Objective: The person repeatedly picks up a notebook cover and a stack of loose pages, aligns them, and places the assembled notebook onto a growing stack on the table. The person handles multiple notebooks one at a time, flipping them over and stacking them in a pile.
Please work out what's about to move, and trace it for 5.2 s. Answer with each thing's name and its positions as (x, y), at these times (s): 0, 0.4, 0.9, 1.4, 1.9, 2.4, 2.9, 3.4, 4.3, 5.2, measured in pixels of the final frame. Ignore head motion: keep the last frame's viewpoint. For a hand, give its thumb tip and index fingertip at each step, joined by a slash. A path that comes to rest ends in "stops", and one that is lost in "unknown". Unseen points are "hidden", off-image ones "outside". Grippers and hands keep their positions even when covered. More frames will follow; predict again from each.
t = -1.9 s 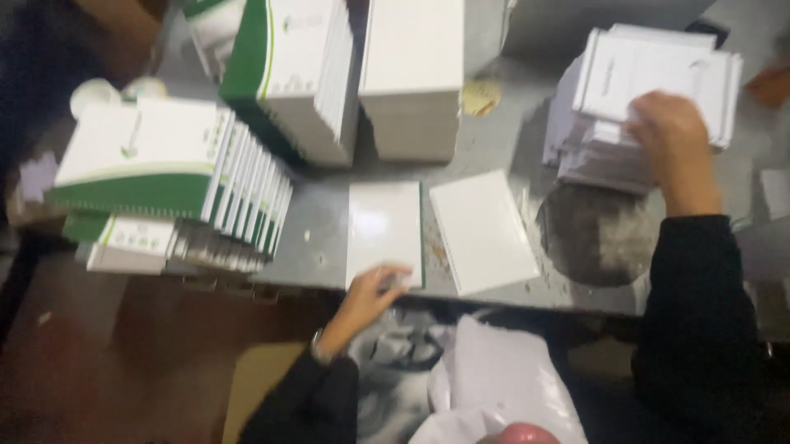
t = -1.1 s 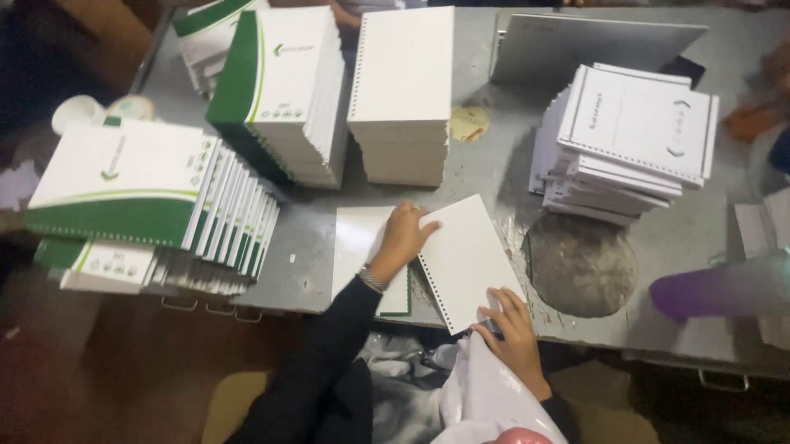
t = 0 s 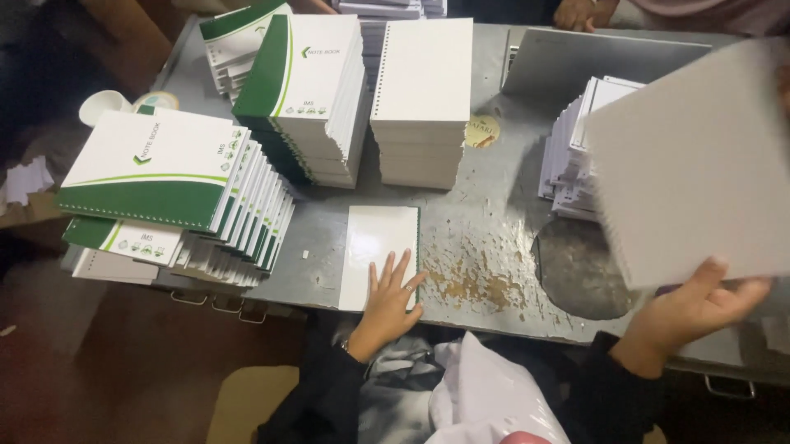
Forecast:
white punched back cover: (694, 166) (483, 274) (480, 268) (480, 268) (480, 268) (480, 268) (480, 268) (480, 268) (480, 268) hidden
bundle of punched printed pages: (614, 96) (614, 96) (614, 96) (656, 126) (697, 98) (433, 300) (434, 284) (477, 256) (478, 251) (474, 251)
left hand: (421, 304)/(427, 273) (407, 292)/(410, 259) (442, 314)/(440, 278) (441, 309)/(439, 277) (419, 286)/(428, 280) (404, 277)/(425, 296) (397, 294)/(407, 272) (427, 264)/(434, 243) (432, 269)/(437, 253) (441, 272)/(426, 256)
right hand: (720, 264)/(767, 268) (527, 264)/(535, 252) (630, 163)/(640, 137) (635, 152)/(626, 141) (736, 103)/(727, 76) (471, 347)/(439, 319) (511, 286)/(497, 270) (534, 279)/(531, 274) (523, 286)/(520, 265) (521, 290)/(529, 272)

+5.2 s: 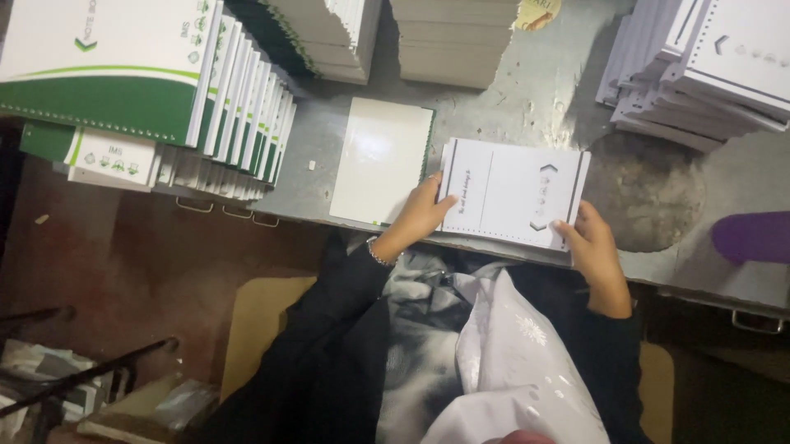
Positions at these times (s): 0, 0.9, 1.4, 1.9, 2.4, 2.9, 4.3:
left hand: (462, 195)/(445, 174) (446, 190)/(441, 174) (444, 191)/(441, 175) (446, 191)/(441, 175) (446, 192)/(441, 174) (446, 194)/(440, 173) (314, 197)/(317, 185)
right hand: (552, 219)/(564, 197) (565, 210)/(574, 205) (572, 206)/(573, 202) (578, 212)/(576, 202) (573, 214)/(574, 200) (572, 216)/(576, 201) (380, 232)/(371, 216)

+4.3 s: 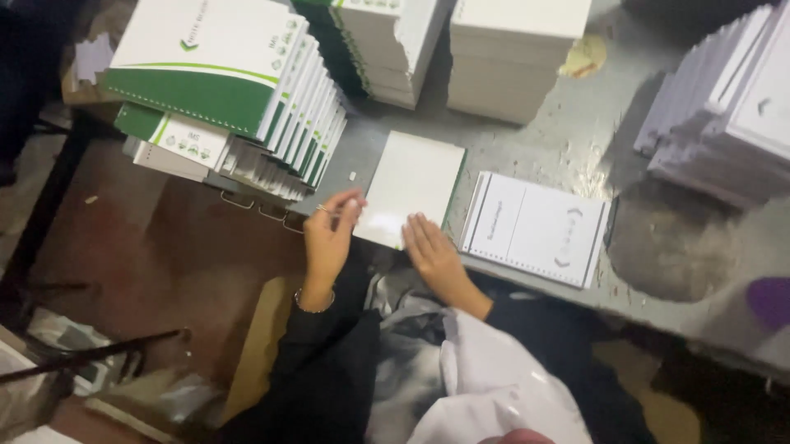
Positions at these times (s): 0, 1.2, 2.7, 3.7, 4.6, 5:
green and white notebook front cover: (410, 191) (541, 217) (536, 222) (535, 223) (519, 256) (521, 257)
left hand: (354, 203)/(358, 193) (470, 228)/(470, 209) (468, 228)/(467, 214) (467, 231)/(465, 221) (441, 257)/(439, 254) (455, 255)/(458, 265)
right hand: (410, 246)/(403, 229) (590, 247)/(608, 231) (588, 249)/(602, 236) (607, 262)/(600, 247) (605, 309)/(603, 300) (573, 298)/(568, 300)

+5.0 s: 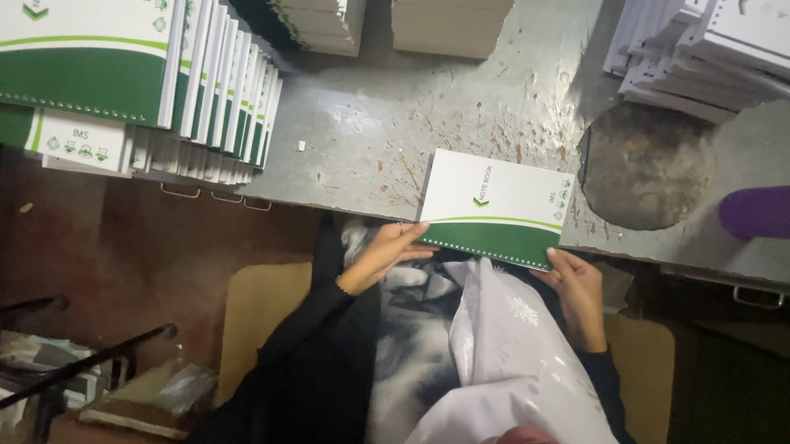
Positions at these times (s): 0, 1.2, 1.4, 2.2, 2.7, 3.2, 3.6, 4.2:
green and white notebook front cover: (496, 210) (499, 180) (500, 185) (502, 185) (500, 182) (466, 193) stops
left hand: (428, 220)/(433, 228) (426, 181)/(425, 165) (424, 186)/(424, 168) (424, 188)/(425, 173) (428, 183)/(428, 170) (410, 198)/(410, 186) stops
right hand: (551, 247)/(546, 249) (554, 199)/(557, 191) (552, 200)/(557, 192) (546, 205)/(555, 190) (552, 201)/(555, 192) (514, 240)/(519, 205) stops

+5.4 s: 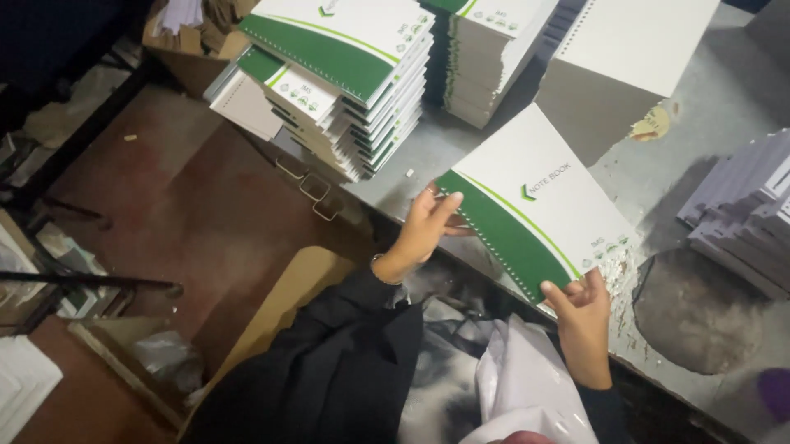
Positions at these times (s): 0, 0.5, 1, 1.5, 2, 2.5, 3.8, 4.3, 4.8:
green and white notebook front cover: (537, 203) (493, 255) (416, 202) (333, 9) (323, 20) (330, 31) stops
left hand: (458, 196)/(461, 182) (423, 198)/(436, 191) (335, 143)/(355, 138) (221, 105)/(263, 113) (271, 88)/(294, 97) (270, 87)/(287, 90) (266, 109)/(183, 47) (296, 103)/(204, 43) (298, 111)/(209, 46)
right hand: (549, 283)/(591, 260) (559, 262)/(535, 244) (465, 214)/(448, 193) (365, 35)/(370, 48) (345, 36)/(348, 49) (372, 6)/(389, 49) outside (430, 9)/outside (431, 6)/outside

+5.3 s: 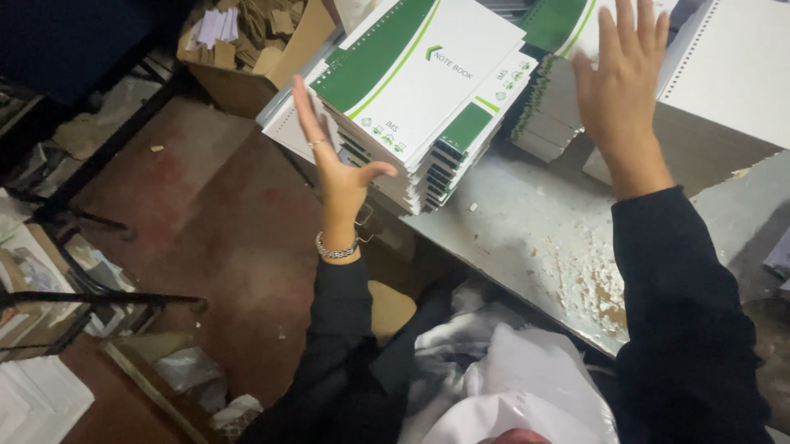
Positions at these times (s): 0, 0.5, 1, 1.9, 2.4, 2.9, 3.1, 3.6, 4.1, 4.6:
green and white notebook front cover: (590, 19) (664, 15) (611, 136) (562, 249) (558, 260) (535, 238) (530, 231) (540, 231) stops
white punched back cover: (733, 59) (733, 59) (733, 59) outside (700, 310) (698, 325) (677, 327) (690, 322) (686, 323) (655, 322)
left hand: (391, 171)/(293, 90) (384, 249)/(342, 158) (593, 372)/(592, 290) (547, 291)/(531, 266) (539, 301)/(539, 307) (510, 279)/(502, 285) (498, 266)/(493, 283) (564, 313)/(560, 312) (616, 328)/(635, 313) (593, 338)/(606, 321)
right hand: (580, 46)/(599, 14) (696, 39)/(686, 35) (631, 358)/(619, 320) outside (703, 365)/(694, 363) (738, 378)/(725, 384) (740, 376)/(727, 382) outside outside outside

